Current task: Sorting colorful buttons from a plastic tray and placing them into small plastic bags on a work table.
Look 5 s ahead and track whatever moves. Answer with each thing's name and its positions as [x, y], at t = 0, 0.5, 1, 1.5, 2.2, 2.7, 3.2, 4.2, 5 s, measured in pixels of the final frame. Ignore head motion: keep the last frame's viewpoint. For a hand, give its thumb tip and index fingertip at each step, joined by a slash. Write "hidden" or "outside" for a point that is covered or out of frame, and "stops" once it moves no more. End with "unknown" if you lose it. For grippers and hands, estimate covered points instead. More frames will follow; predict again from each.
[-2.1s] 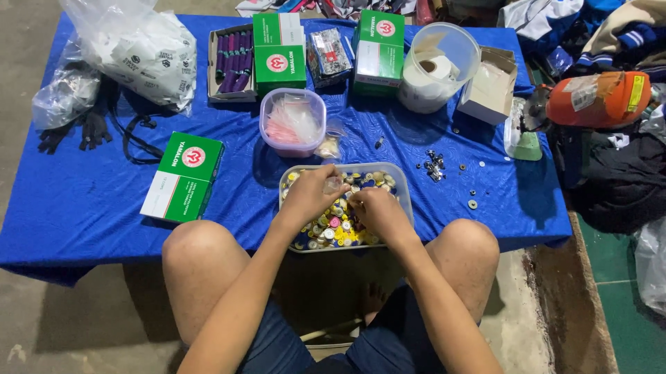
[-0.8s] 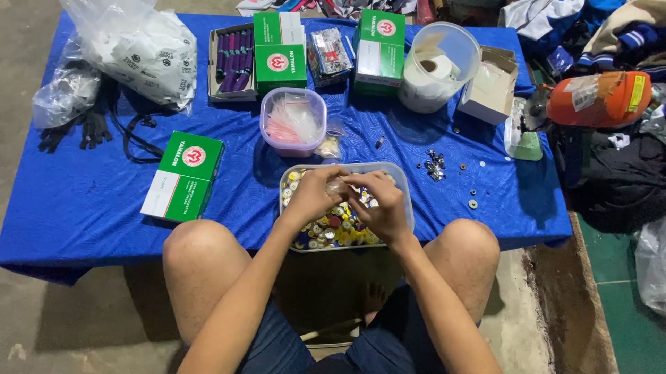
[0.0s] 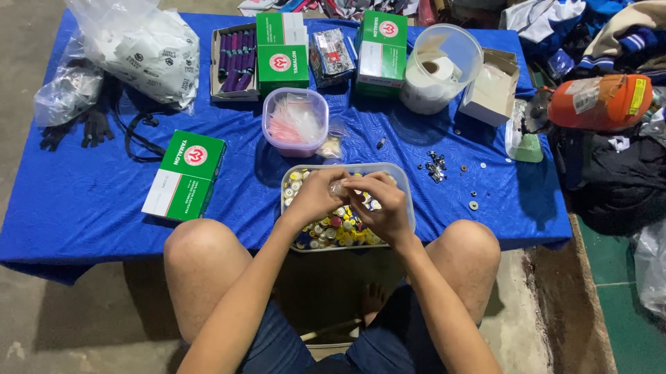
small clear plastic bag of cream buttons: [339, 189] [337, 173] [313, 163] [327, 177] [329, 178] [328, 178] [332, 177] hidden [336, 185]
left hand: [354, 202]/[354, 186] [349, 166]/[350, 167] [327, 154]/[323, 154] [336, 183]/[327, 178] [340, 181]/[338, 177] [343, 183]/[343, 176] [344, 179]/[347, 170] [356, 199]/[358, 195] [348, 183]/[349, 182]
right hand: [351, 190]/[343, 187] [381, 167]/[369, 162] [350, 194]/[351, 180] [341, 189]/[339, 177] [348, 189]/[344, 177] [352, 187]/[348, 178] [348, 184]/[349, 175] [379, 206]/[372, 200] [361, 193]/[369, 192]

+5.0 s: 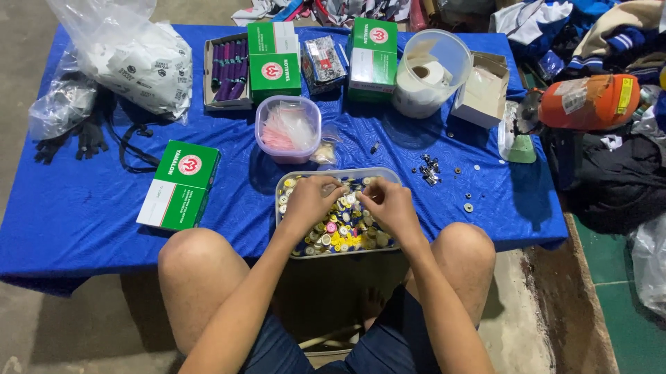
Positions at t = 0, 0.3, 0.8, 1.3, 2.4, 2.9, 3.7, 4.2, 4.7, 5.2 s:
small clear plastic bag of cream buttons: [331, 190] [329, 188] [334, 190] [337, 194] [347, 188] [347, 193] [333, 192] [276, 170] [268, 165] [267, 167]
left hand: [343, 189]/[344, 187] [347, 188]/[350, 182] [348, 203]/[353, 173] [351, 203]/[356, 173] [351, 216]/[354, 194] [361, 246]/[363, 229] [338, 212]/[338, 152] [301, 168]/[286, 169] [294, 158]/[271, 155] [289, 156]/[268, 154]
right hand: [357, 198]/[364, 197] [346, 189]/[348, 183] [347, 192]/[344, 184] [347, 194]/[338, 181] [355, 178]/[354, 181] [355, 181]/[354, 184] [337, 179]/[338, 180] [316, 191]/[313, 183] [298, 205]/[298, 199] [285, 213]/[285, 202]

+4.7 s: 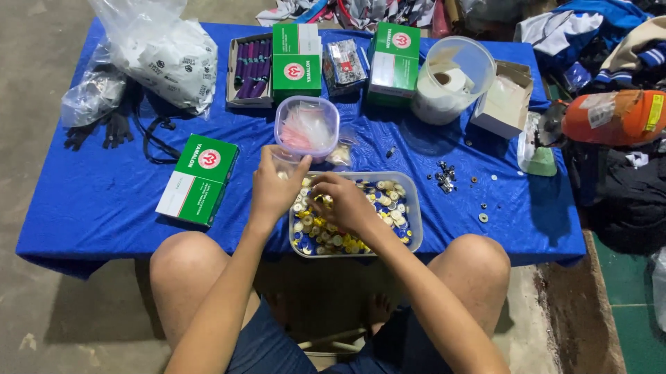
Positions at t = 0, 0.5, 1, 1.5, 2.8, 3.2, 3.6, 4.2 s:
small clear plastic bag of cream buttons: [285, 164] [284, 166] [309, 182] [318, 179] [333, 186] [336, 184] [300, 159] [293, 158]
left hand: [311, 158]/[289, 154] [307, 156]/[286, 153] [329, 192]/[324, 183] [339, 191]/[332, 176] [346, 195]/[343, 184] [360, 196]/[341, 182] [307, 145]/[312, 150] [310, 142]/[309, 150]
right hand: [312, 205]/[312, 199] [298, 213]/[299, 201] [330, 187]/[330, 182] [342, 177]/[334, 170] [340, 177]/[335, 169] [346, 174]/[336, 150] [341, 194]/[343, 187] [330, 188]/[318, 175]

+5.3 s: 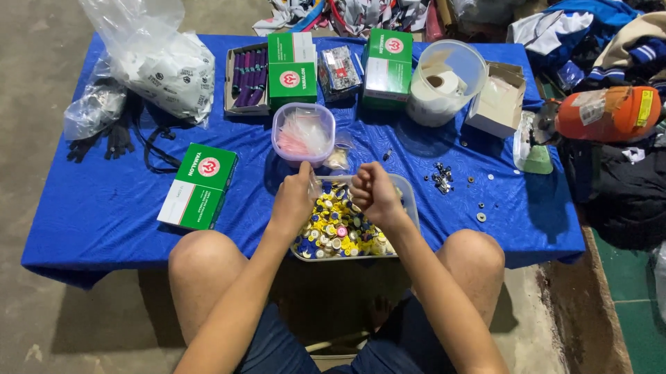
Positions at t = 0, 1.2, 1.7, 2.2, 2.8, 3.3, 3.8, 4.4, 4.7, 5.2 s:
left hand: [312, 190]/[311, 175] [329, 176]/[328, 166] [328, 174]/[326, 169] [325, 179]/[322, 173] [300, 200]/[308, 191] [345, 186]/[346, 182] [305, 193]/[314, 190] [293, 196]/[310, 190] [296, 193]/[308, 184] [330, 180]/[328, 172]
right hand: [363, 166]/[371, 180] [343, 170]/[337, 171] [347, 171]/[340, 180] [342, 181]/[330, 184] [333, 200]/[332, 199] [348, 181]/[338, 185] [355, 166]/[366, 185] [329, 191]/[330, 188] [326, 199]/[325, 192] [334, 181]/[332, 176]

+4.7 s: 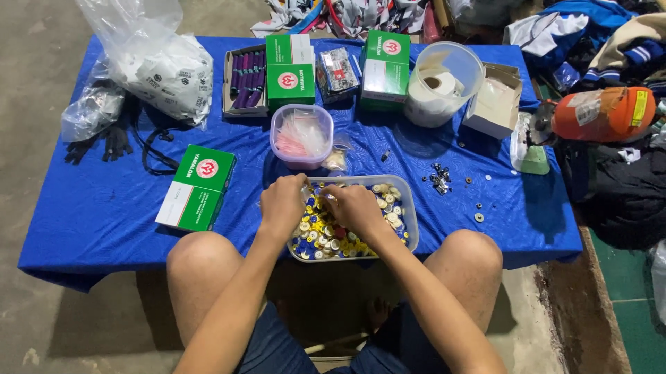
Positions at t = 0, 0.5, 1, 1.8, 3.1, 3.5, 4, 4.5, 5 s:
small clear plastic bag of cream buttons: [305, 191] [304, 183] [322, 189] [346, 196] [328, 187] [329, 186] [334, 187] [322, 184] [332, 186]
left hand: [295, 194]/[306, 186] [328, 181]/[327, 173] [337, 189]/[342, 164] [354, 207]/[349, 161] [342, 196]/[346, 172] [349, 186]/[343, 169] [351, 195]/[345, 165] [333, 170]/[336, 172] [347, 191]/[342, 171]
right hand: [324, 200]/[324, 193] [332, 182]/[330, 177] [331, 187]/[327, 181] [366, 156]/[343, 179] [333, 186]/[339, 182] [338, 183]/[344, 173] [352, 178]/[348, 169] [358, 200]/[356, 199] [351, 238]/[353, 228]

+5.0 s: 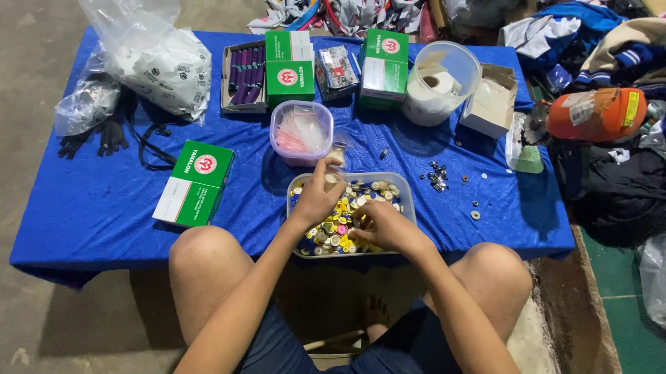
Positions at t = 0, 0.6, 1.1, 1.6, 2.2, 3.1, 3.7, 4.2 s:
small clear plastic bag of cream buttons: [332, 182] [336, 193] [348, 187] [353, 190] [353, 187] [345, 189] [348, 182] [360, 156]
left hand: [348, 186]/[342, 166] [345, 179]/[348, 170] [353, 199]/[358, 172] [356, 201]/[364, 176] [353, 201]/[359, 168] [349, 200]/[357, 164] [355, 196]/[348, 148] [324, 170]/[316, 152]
right hand: [351, 234]/[353, 224] [359, 222]/[357, 217] [367, 181]/[368, 174] [364, 185]/[363, 183] [355, 186]/[350, 169] [353, 186]/[344, 177] [359, 175]/[358, 171] [367, 152]/[367, 144]

